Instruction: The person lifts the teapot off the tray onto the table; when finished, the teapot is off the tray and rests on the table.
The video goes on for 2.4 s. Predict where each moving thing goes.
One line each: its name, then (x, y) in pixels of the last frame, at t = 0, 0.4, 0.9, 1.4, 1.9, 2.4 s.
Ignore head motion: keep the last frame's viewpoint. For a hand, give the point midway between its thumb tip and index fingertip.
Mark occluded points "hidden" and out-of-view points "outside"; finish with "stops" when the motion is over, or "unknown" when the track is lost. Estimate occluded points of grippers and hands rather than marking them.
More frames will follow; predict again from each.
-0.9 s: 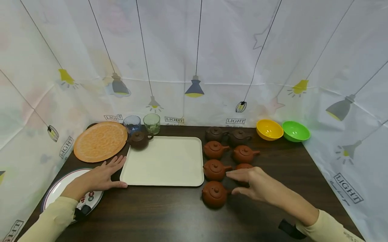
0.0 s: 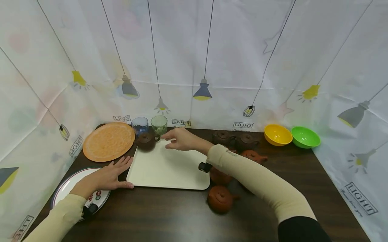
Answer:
dark brown clay teapot: (145, 141) (145, 141) (146, 142) (148, 142) (177, 153) (229, 180)
right hand: (171, 142) (163, 138) (163, 145) (167, 144) (194, 151) (249, 178)

